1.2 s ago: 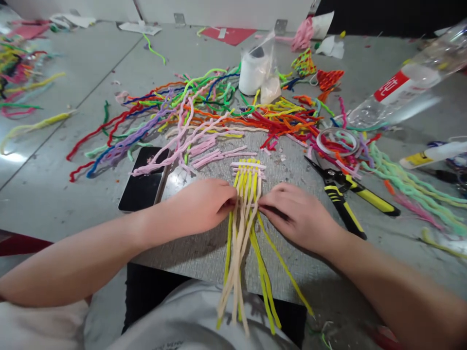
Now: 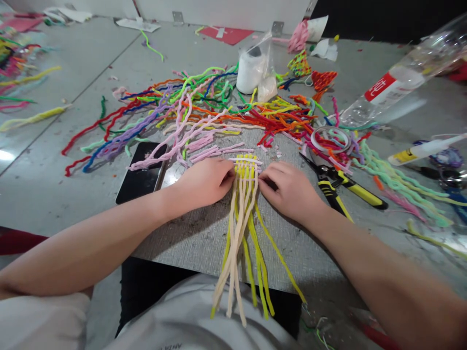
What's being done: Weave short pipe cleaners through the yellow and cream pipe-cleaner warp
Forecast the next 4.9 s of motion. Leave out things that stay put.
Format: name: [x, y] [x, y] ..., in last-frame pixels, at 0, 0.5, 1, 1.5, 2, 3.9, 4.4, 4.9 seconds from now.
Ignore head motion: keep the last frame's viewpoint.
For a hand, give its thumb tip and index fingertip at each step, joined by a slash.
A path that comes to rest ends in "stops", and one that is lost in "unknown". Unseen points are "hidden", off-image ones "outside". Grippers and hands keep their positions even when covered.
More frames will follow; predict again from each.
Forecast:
yellow and cream pipe-cleaner warp: [242, 218] [244, 220] [244, 220] [244, 220] [247, 222] [250, 228] [241, 222] [245, 221]
left hand: [229, 178]/[229, 182] [229, 176]/[230, 179] [232, 173]/[232, 176] [238, 195]/[238, 175] [259, 196]/[256, 165] [283, 231]/[273, 192] [272, 228]/[258, 179] [244, 207]/[238, 191]
right hand: [259, 180]/[260, 187] [260, 178]/[261, 184] [260, 175]/[261, 181] [254, 190]/[264, 189] [255, 199]/[253, 199] [213, 246]/[208, 201] [209, 233]/[214, 195] [207, 235]/[214, 196]

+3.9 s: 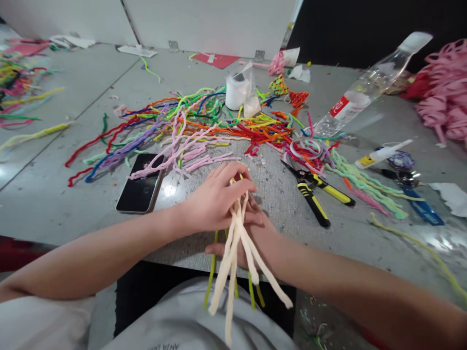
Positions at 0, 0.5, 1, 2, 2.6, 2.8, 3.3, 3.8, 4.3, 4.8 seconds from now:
yellow and cream pipe-cleaner warp: [238, 226] [231, 221] [234, 221] [234, 221] [232, 218] [239, 216] [239, 215] [234, 217] stops
left hand: [263, 224]/[255, 194] [255, 224]/[244, 183] [233, 208]/[228, 195] [230, 206]/[226, 193] [223, 189]/[225, 188] [230, 193]/[223, 190] [232, 193]/[222, 192] [227, 196]/[222, 190] [218, 184]/[224, 182] [223, 177]/[221, 180]
right hand: [207, 245]/[202, 204] [203, 234]/[207, 200] [201, 235]/[207, 201] [252, 221]/[252, 222] [241, 200]/[243, 204] [242, 196]/[247, 200] [244, 195]/[250, 196] [236, 191]/[248, 192] [249, 184]/[251, 186] [247, 183]/[248, 186]

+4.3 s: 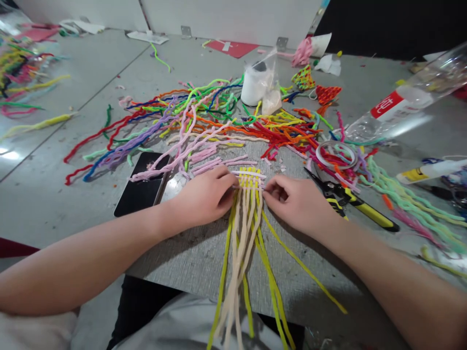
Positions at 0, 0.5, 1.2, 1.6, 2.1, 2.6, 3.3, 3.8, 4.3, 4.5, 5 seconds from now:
yellow and cream pipe-cleaner warp: [247, 231] [246, 231] [249, 231] [254, 233] [252, 231] [254, 228] [255, 227] [257, 228] [257, 230] [257, 230] [253, 228]
left hand: [230, 193]/[236, 190] [235, 185]/[232, 187] [235, 188]/[233, 189] [243, 216]/[239, 213] [248, 219]/[246, 208] [252, 226]/[249, 220] [255, 234]/[253, 226] [254, 241]/[255, 231] [258, 246]/[265, 212] [258, 246]/[260, 215] [260, 242]/[256, 205]
right hand: [265, 195]/[268, 197] [263, 193]/[264, 196] [261, 187]/[261, 188] [253, 189]/[250, 188] [250, 187]/[252, 191] [247, 187]/[248, 193] [243, 183]/[248, 193] [240, 185]/[245, 193] [267, 187]/[266, 190] [265, 187]/[262, 191] [262, 190]/[263, 192]

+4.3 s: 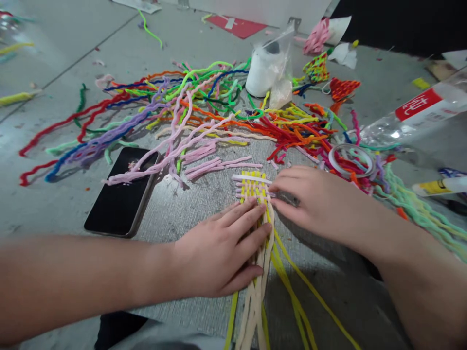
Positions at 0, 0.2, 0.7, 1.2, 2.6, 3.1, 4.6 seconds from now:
yellow and cream pipe-cleaner warp: [261, 249] [261, 247] [256, 246] [256, 246] [249, 249] stops
left hand: [263, 271]/[271, 227] [263, 271]/[264, 229] [266, 268]/[260, 218] [259, 254]/[260, 231] [260, 255]/[260, 229] [257, 254]/[263, 227] [263, 260]/[263, 232]
right hand: [274, 196]/[272, 199] [271, 196]/[267, 199] [268, 199]/[268, 200] [269, 205]/[269, 202] [268, 199]/[262, 199] [267, 196]/[267, 202] [254, 191]/[257, 199]

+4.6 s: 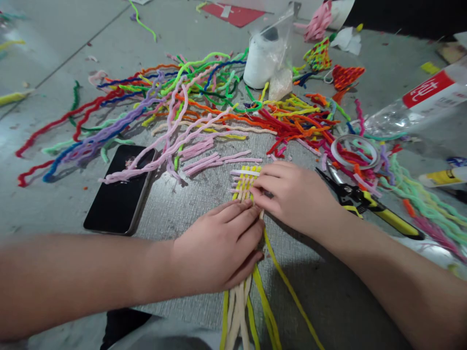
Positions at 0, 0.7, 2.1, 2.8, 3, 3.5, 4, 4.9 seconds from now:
left hand: [264, 255]/[263, 227] [265, 258]/[257, 220] [264, 263]/[259, 228] [263, 263]/[259, 227] [261, 262]/[259, 229] [262, 260]/[258, 230] [261, 259]/[257, 232] [257, 256]/[257, 228]
right hand: [254, 186]/[257, 194] [248, 187]/[251, 193] [241, 190]/[244, 194] [247, 189]/[246, 192] [244, 189]/[245, 194] [244, 189]/[245, 194] [244, 188]/[245, 194] [248, 188]/[246, 191]

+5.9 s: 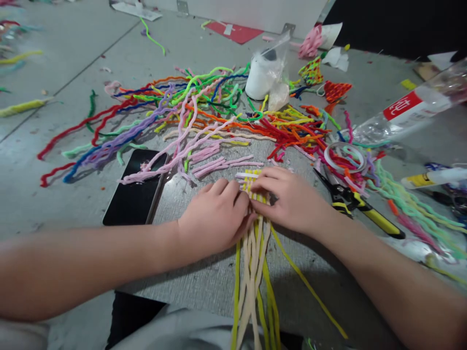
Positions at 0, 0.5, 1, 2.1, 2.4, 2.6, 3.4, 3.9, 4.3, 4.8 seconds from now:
left hand: [252, 214]/[239, 205] [243, 214]/[241, 203] [239, 213]/[246, 204] [239, 215]/[243, 215] [237, 214]/[243, 215] [240, 214]/[243, 212] [256, 228]/[256, 212] [255, 232]/[261, 215] stops
right hand: [251, 198]/[253, 198] [251, 199]/[251, 195] [251, 191]/[250, 195] [247, 189]/[250, 195] [259, 183]/[257, 191] [258, 192]/[255, 192] [265, 192]/[264, 196] [266, 194]/[262, 200] [265, 194]/[261, 201] [272, 195]/[266, 197]

